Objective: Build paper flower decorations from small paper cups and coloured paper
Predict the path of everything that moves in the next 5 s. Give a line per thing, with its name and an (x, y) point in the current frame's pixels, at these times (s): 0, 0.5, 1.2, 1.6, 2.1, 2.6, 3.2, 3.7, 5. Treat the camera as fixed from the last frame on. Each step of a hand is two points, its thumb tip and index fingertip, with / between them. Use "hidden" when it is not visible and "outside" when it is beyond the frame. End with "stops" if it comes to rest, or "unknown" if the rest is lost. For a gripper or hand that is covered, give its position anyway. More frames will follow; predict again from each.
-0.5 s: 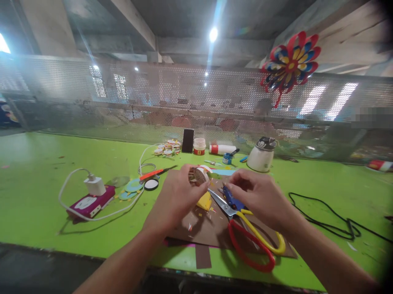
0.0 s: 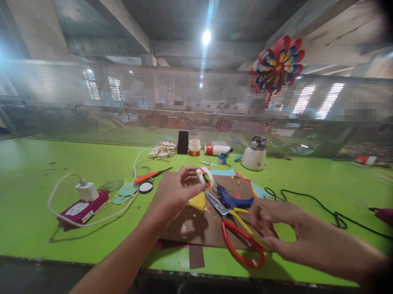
white and red paper cup flower with green and yellow petals: (205, 177) (206, 180) (207, 179) (208, 183) (203, 181) (206, 180) (208, 180) (211, 185) (210, 189)
left hand: (206, 187)/(201, 173) (206, 185)/(206, 176) (209, 183)/(205, 177) (210, 183)/(206, 181) (208, 189)/(202, 176) (209, 186)/(209, 177) (210, 188)/(209, 174) (212, 190)/(211, 179) (207, 188)/(210, 182)
right hand: (258, 235)/(267, 241) (215, 183)/(210, 185) (214, 187)/(208, 184) (211, 187)/(213, 194) (212, 190)/(204, 188) (213, 188)/(209, 189) (214, 190)/(214, 190) (217, 194)/(217, 199) (211, 199)/(207, 178)

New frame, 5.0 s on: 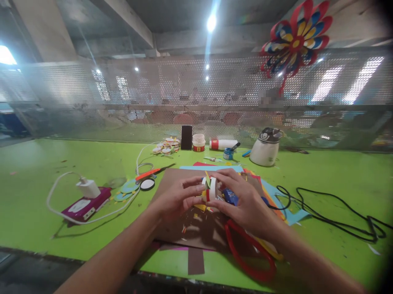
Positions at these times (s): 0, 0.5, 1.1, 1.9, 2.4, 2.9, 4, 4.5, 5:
white and red paper cup flower with green and yellow petals: (209, 189) (208, 189) (209, 187) (214, 186) (209, 188) (191, 172) (195, 177) (207, 189) (209, 193)
left hand: (206, 188)/(210, 181) (205, 187)/(204, 182) (204, 184)/(214, 181) (216, 191)/(218, 185) (207, 183)/(213, 187) (188, 168)/(194, 167) (192, 172)/(197, 174) (204, 182)/(210, 186) (204, 178)/(208, 191)
right hand: (210, 200)/(206, 176) (210, 199)/(206, 178) (210, 196)/(206, 176) (213, 191)/(214, 177) (218, 180)/(221, 174) (221, 182)/(220, 182) (218, 187)/(217, 190) (217, 181)/(214, 183) (214, 190)/(210, 192)

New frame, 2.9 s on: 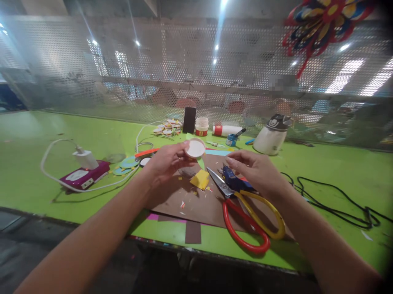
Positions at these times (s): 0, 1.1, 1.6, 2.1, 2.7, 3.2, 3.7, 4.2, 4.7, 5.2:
white and red paper cup flower with green and yellow petals: (195, 149) (198, 156) (210, 167) (212, 170) (215, 163) stops
left hand: (192, 145)/(197, 145) (195, 149)/(200, 152) (208, 159)/(213, 164) (209, 155)/(211, 169) (205, 147)/(212, 166) (209, 157)/(212, 171) (211, 166)/(207, 173) (208, 167)/(204, 173) (207, 170)/(203, 173) (208, 170)/(207, 173)
right hand: (226, 160)/(224, 162) (222, 166)/(220, 170) (223, 159)/(218, 162) (219, 167)/(213, 171) (222, 161)/(212, 162) (223, 161)/(214, 161) (221, 162)/(211, 160) stops

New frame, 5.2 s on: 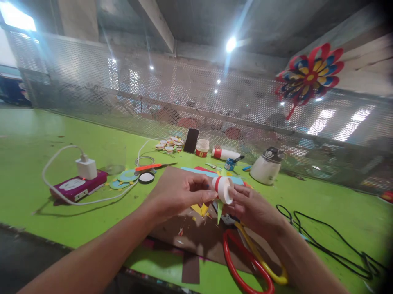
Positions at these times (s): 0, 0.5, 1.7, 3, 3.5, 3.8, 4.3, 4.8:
left hand: (216, 196)/(213, 199) (222, 191)/(227, 193) (220, 206)/(229, 179) (217, 204)/(227, 181) (217, 204)/(227, 180) (217, 202)/(226, 179) (218, 203)/(227, 182) (219, 199)/(226, 180)
right hand: (228, 189)/(216, 186) (231, 193)/(217, 186) (226, 211)/(226, 177) (227, 207)/(223, 181) stops

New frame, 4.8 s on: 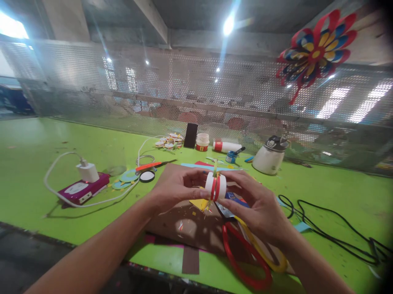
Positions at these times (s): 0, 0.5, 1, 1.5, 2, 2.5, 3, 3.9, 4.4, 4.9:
left hand: (212, 196)/(221, 176) (212, 197)/(219, 178) (212, 198)/(216, 182) (211, 199)/(219, 180) (211, 199)/(219, 178) (212, 192)/(219, 178) (211, 182)/(219, 184) (206, 173)/(215, 182) (210, 177)/(214, 183) (211, 177)/(213, 182)
right hand: (222, 200)/(219, 175) (222, 200)/(218, 176) (219, 200)/(216, 178) (218, 200)/(216, 176) (217, 202)/(218, 177) (216, 198)/(216, 176) (224, 195)/(220, 175) (222, 185)/(216, 186) (221, 185)/(219, 191) (223, 186)/(217, 189)

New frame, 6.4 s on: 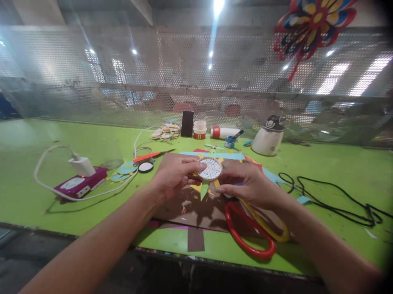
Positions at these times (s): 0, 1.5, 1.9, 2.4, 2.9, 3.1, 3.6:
white and red paper cup flower with green and yellow petals: (210, 170) (209, 166) (208, 166) (216, 169) (219, 171) stops
left hand: (210, 167)/(208, 168) (211, 164)/(206, 168) (210, 164)/(208, 166) (218, 174)/(215, 162) (219, 184)/(220, 164) (219, 185)/(218, 165) (216, 183)/(217, 161)
right hand: (215, 189)/(215, 189) (215, 181)/(219, 184) (220, 168)/(215, 164) (223, 165)/(221, 174) (227, 165)/(223, 175) (228, 165)/(224, 177) (229, 160)/(226, 173)

